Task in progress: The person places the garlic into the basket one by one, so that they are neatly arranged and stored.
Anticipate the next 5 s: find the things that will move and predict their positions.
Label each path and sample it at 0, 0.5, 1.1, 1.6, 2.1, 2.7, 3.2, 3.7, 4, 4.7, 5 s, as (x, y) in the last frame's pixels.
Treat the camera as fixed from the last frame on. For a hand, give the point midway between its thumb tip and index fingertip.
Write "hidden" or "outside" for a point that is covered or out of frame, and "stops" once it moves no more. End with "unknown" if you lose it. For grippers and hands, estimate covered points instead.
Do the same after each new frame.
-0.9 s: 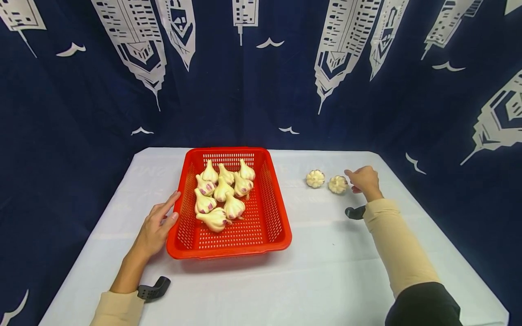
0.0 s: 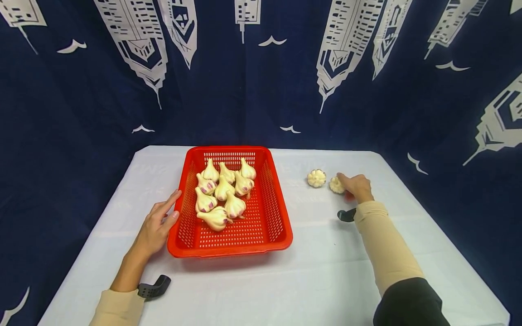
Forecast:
white garlic bulb: (337, 185) (336, 184) (337, 169) (328, 159) (316, 154) (299, 155) (283, 155) (265, 164) (251, 178) (250, 198) (251, 207)
right hand: (351, 182) (348, 181) (344, 167) (335, 158) (322, 155) (304, 155) (288, 158) (268, 166) (254, 180) (256, 199) (255, 207)

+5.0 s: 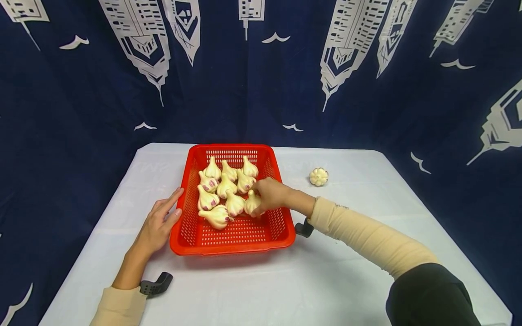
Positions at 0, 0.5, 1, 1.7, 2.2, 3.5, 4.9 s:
right hand: (257, 206) (262, 214) (258, 206) (260, 198) (267, 184) (315, 160) (332, 173)

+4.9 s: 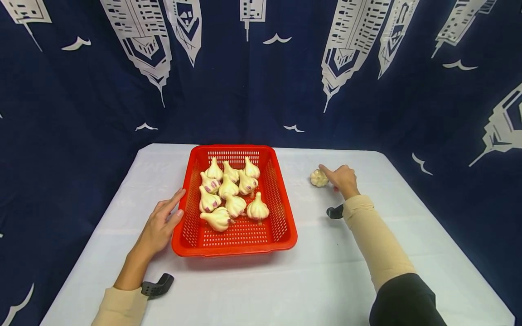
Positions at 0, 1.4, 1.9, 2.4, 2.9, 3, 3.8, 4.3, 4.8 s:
white garlic bulb: (319, 178) (319, 172) (314, 159) (300, 158) (293, 159) (291, 159) (272, 172) (251, 187) (231, 211)
right hand: (334, 173) (331, 166) (323, 158) (310, 159) (301, 159) (299, 160) (280, 173) (260, 190) (245, 211)

